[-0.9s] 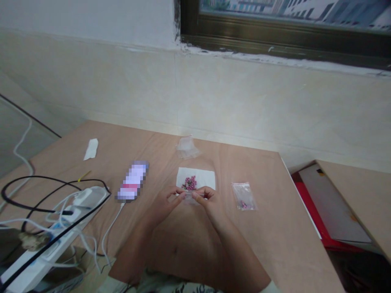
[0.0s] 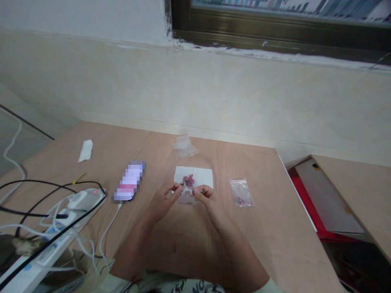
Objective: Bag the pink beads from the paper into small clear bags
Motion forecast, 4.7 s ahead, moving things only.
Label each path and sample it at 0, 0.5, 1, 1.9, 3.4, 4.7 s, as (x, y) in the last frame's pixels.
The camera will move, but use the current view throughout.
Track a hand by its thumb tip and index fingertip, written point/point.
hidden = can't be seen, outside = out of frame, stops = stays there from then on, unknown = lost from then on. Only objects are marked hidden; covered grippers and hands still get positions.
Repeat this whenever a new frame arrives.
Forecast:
small clear zip bag: (188, 195) (226, 191) (239, 191) (242, 193) stops
small clear zip bag: hidden hidden hidden (181, 143) (183, 187) (174, 205)
left hand: (181, 189)/(183, 193) (173, 192)/(174, 191) (169, 200)/(170, 198) (166, 190)/(170, 191) (181, 199)/(177, 205) (164, 209)/(176, 194)
right hand: (195, 190)/(193, 193) (231, 190)/(230, 196) (246, 190)/(245, 190) (185, 152)/(182, 148) (185, 196)/(186, 197) (185, 208)/(186, 212)

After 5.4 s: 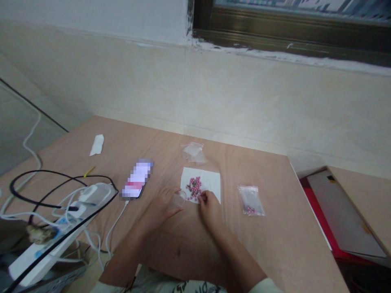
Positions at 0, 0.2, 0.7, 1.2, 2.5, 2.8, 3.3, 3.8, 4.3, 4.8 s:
right hand: (201, 196)/(200, 197) (202, 195)/(201, 196) (195, 199)/(195, 197) (187, 200)/(186, 198) (201, 189)/(200, 189) (190, 193)/(189, 192) (198, 197)/(195, 196) (197, 198)/(195, 195) (195, 196)/(193, 195) (194, 196)/(193, 195)

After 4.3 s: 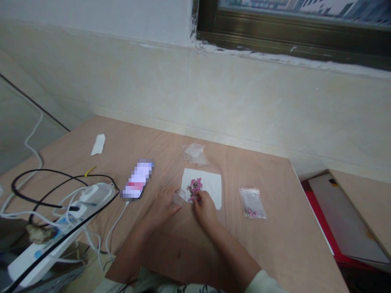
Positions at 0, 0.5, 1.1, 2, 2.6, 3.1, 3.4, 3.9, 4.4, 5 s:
small clear zip bag: (179, 198) (179, 198) (182, 197) (185, 196) (192, 208) (192, 208) (193, 214) (196, 217) (199, 207) (250, 201)
left hand: (180, 205)/(181, 190) (180, 206)/(180, 191) (182, 204)/(182, 191) (187, 201)/(186, 190) (184, 203)/(187, 204) (187, 202)/(188, 205) (191, 205)/(193, 208) (190, 211)/(191, 213) (190, 198)/(191, 199) (183, 208)/(183, 203)
right hand: (197, 198)/(194, 197) (195, 197)/(194, 197) (197, 195)/(198, 193) (186, 200)/(185, 195) (202, 204)/(202, 205) (200, 202)/(200, 205) (198, 206)/(197, 209) (204, 212)/(206, 215) (203, 209)/(201, 212) (262, 201)/(262, 200)

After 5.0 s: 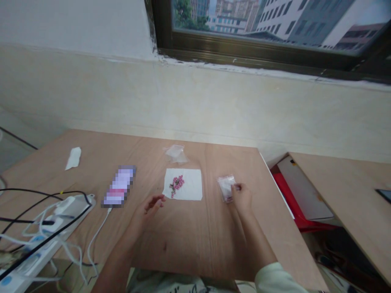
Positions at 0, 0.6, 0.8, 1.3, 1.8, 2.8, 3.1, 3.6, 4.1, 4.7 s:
small clear zip bag: hidden hidden (172, 153) (172, 155) (175, 198) (169, 201) (170, 209) (167, 204) (164, 202) (164, 209)
left hand: (162, 201)/(164, 198) (156, 197)/(158, 196) (154, 194)/(158, 193) (154, 195)/(156, 196) (166, 201)/(166, 204) (171, 203)/(171, 206) (169, 208)/(172, 213) (166, 203)/(168, 209) (158, 203)/(159, 203) (166, 218)/(168, 196)
right hand: (234, 186)/(235, 185) (177, 161)/(178, 150) (174, 155)/(173, 152) (179, 153)/(178, 156) (187, 193)/(186, 197) (170, 200)/(171, 205) (173, 205)/(171, 213) (169, 201)/(169, 207) (172, 204)/(171, 207) (173, 201)/(174, 206)

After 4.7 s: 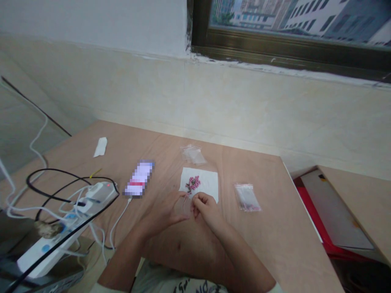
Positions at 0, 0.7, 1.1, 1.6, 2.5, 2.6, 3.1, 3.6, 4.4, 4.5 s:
small clear zip bag: (184, 208) (181, 189) (182, 193) (183, 191) (181, 196) (181, 194) (181, 195) (181, 193) (177, 196) (176, 195)
left hand: (186, 218)/(188, 196) (181, 197)/(181, 184) (183, 200)/(182, 187) (184, 199)/(183, 187) (184, 200)/(182, 189) (183, 200)/(181, 188) (180, 203)/(179, 190) stops
right hand: (193, 201)/(194, 207) (202, 183)/(200, 184) (191, 190)/(191, 189) (193, 191)/(192, 191) (189, 195)/(187, 194) (190, 195)/(188, 193) (189, 195)/(187, 195) (191, 195)/(188, 194) (197, 204)/(195, 201) (199, 207)/(197, 207)

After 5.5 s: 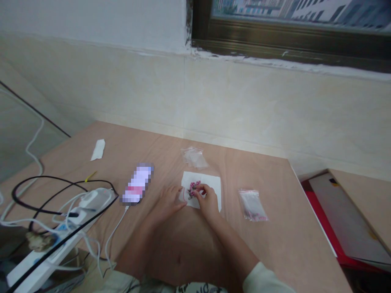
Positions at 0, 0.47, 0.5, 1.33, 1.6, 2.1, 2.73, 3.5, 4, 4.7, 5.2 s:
small clear zip bag: (182, 195) (181, 195) (181, 195) (181, 195) (182, 195) (182, 197) (190, 196) (191, 201) (190, 197) (200, 214) (250, 203)
left hand: (185, 203)/(183, 189) (183, 200)/(181, 188) (182, 200)/(181, 188) (183, 202)/(181, 189) (184, 201)/(182, 188) (188, 203)/(184, 188) (185, 188)/(184, 191) (186, 189)/(184, 197) (189, 187)/(190, 194) (188, 198)/(191, 197) (176, 206)/(176, 207)
right hand: (196, 190)/(195, 189) (193, 198)/(189, 196) (193, 198)/(189, 197) (204, 185)/(201, 184) (202, 185)/(201, 185) (189, 202)/(188, 202) (199, 190)/(202, 194) (195, 190)/(194, 193) (193, 188)/(194, 191) (209, 209)/(209, 213) (261, 198)/(262, 197)

